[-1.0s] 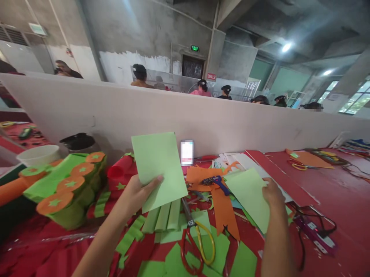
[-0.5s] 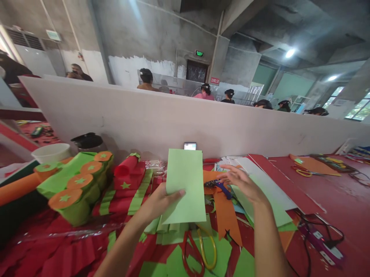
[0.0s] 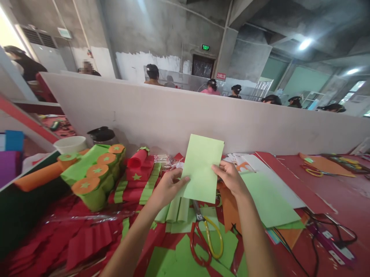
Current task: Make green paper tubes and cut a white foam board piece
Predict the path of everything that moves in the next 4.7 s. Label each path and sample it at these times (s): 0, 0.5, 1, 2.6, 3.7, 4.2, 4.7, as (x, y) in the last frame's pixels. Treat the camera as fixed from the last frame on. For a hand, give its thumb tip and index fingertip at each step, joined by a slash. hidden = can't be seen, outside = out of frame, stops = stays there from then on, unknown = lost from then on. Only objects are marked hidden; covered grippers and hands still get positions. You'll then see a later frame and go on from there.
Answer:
light green paper sheet: (202, 168) (202, 172) (200, 173) (194, 174) (197, 177) (266, 170) (265, 172)
left hand: (192, 178)/(191, 181) (188, 179)/(185, 183) (187, 180)/(185, 181) (185, 177)/(183, 181) (188, 179)/(188, 180) (238, 194)/(238, 177) (251, 218)/(253, 220)
right hand: (212, 165)/(206, 162) (213, 167)/(208, 165) (211, 168)/(207, 165) (243, 196)/(242, 180) (260, 189)/(252, 182) (273, 158)/(272, 157) (271, 156)/(268, 151)

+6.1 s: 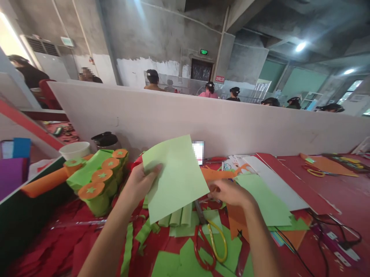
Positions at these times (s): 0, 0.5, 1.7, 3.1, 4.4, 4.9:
light green paper sheet: (175, 177) (176, 180) (186, 172) (202, 202) (209, 217) (210, 217)
narrow light green paper strip: hidden hidden (206, 192) (169, 218) (190, 204) (188, 203)
left hand: (164, 166)/(162, 171) (164, 167)/(164, 172) (177, 174)/(179, 169) (173, 189)/(178, 179) (194, 199)/(197, 203) (192, 197)/(194, 203)
right hand: (211, 195)/(207, 196) (220, 220)/(213, 214) (218, 180)/(215, 165) (228, 161)/(217, 155) (231, 171)/(234, 173) (230, 167)/(227, 160)

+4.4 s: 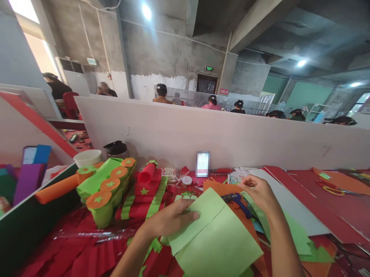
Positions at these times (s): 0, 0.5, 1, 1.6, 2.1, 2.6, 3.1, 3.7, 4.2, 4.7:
light green paper sheet: (217, 237) (218, 237) (213, 229) (215, 222) (215, 219) (214, 220) (216, 218) (217, 226) (216, 230) (214, 227)
narrow light green paper strip: (197, 219) (194, 219) (195, 215) (202, 201) (201, 204) (203, 208) (203, 212) (206, 210) stops
left hand: (201, 215)/(204, 219) (199, 212)/(201, 219) (200, 210)/(204, 203) (196, 206)/(199, 198) (197, 205)/(200, 196) (199, 210)/(198, 201) (198, 210)/(200, 199) (203, 208)/(207, 190) (200, 205)/(205, 187) (200, 205)/(205, 188)
right hand: (239, 185)/(242, 186) (237, 180)/(234, 172) (208, 200)/(205, 188) (214, 187)/(213, 187) (214, 187)/(214, 184) (214, 189)/(207, 180) (213, 191)/(207, 188) (214, 192)/(209, 190) (213, 189)/(210, 187) (213, 189)/(210, 187)

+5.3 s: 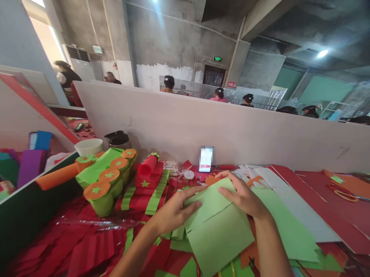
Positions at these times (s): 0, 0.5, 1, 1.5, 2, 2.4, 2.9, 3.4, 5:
light green paper sheet: (218, 227) (218, 227) (217, 217) (215, 222) (213, 228) (213, 227) (205, 183) (204, 178) (176, 158)
narrow light green paper strip: (208, 204) (208, 207) (204, 197) (201, 207) (198, 218) (197, 212) (180, 181) (180, 179) (157, 163)
red and yellow handled scissors: (223, 272) (223, 272) (223, 272) (223, 272) (223, 272) (223, 272) (223, 272) (223, 272) (211, 275)
left hand: (202, 203)/(208, 184) (205, 206)/(210, 199) (199, 198)/(201, 202) (204, 209)/(209, 200) (206, 218)/(202, 226) (202, 211)/(200, 217) (187, 181)/(188, 183) (184, 180)/(187, 180) (159, 168)/(161, 173)
right hand: (220, 187)/(217, 179) (220, 190)/(217, 177) (223, 184)/(221, 185) (220, 190)/(221, 197) (215, 195)/(216, 202) (216, 193)/(213, 195) (232, 176)/(228, 166) (226, 175)/(223, 169) outside/(208, 238)

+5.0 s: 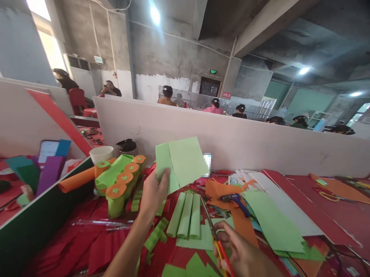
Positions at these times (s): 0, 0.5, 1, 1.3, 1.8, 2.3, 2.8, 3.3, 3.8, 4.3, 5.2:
red and yellow handled scissors: (216, 241) (194, 215) (191, 202) (192, 198) (189, 198) (190, 199) (189, 199) (187, 199) (185, 201) (184, 200) (205, 200)
left hand: (168, 171)/(169, 176) (168, 171)/(170, 171) (170, 172)/(172, 175) (170, 172)/(172, 175) (169, 173)/(171, 173) (170, 173)/(172, 176) (170, 172)/(172, 175) (169, 173)/(170, 176) (169, 172)/(169, 179) (168, 172)/(170, 176) (168, 168)/(170, 165)
right hand: (217, 262)/(210, 230) (191, 228)/(184, 216) (188, 209)/(181, 210) (191, 204)/(183, 209) (190, 205)/(183, 208) (189, 205)/(183, 210) (186, 209)/(182, 210) (182, 209)/(181, 210) (182, 210)/(179, 210) (183, 208)/(179, 209) (211, 224)/(203, 218)

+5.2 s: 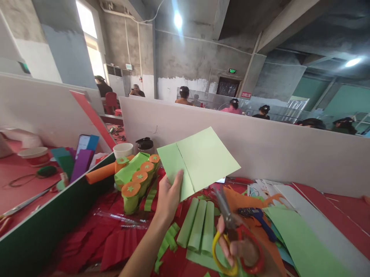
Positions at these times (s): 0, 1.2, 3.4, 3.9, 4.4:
light green paper sheet: (198, 162) (227, 183) (205, 176) stops
narrow light green paper strip: (175, 170) (202, 186) (185, 179) stops
left hand: (183, 171)/(184, 168) (206, 189)/(208, 193) (187, 177)/(187, 187) (189, 177)/(189, 186) (188, 177)/(190, 175)

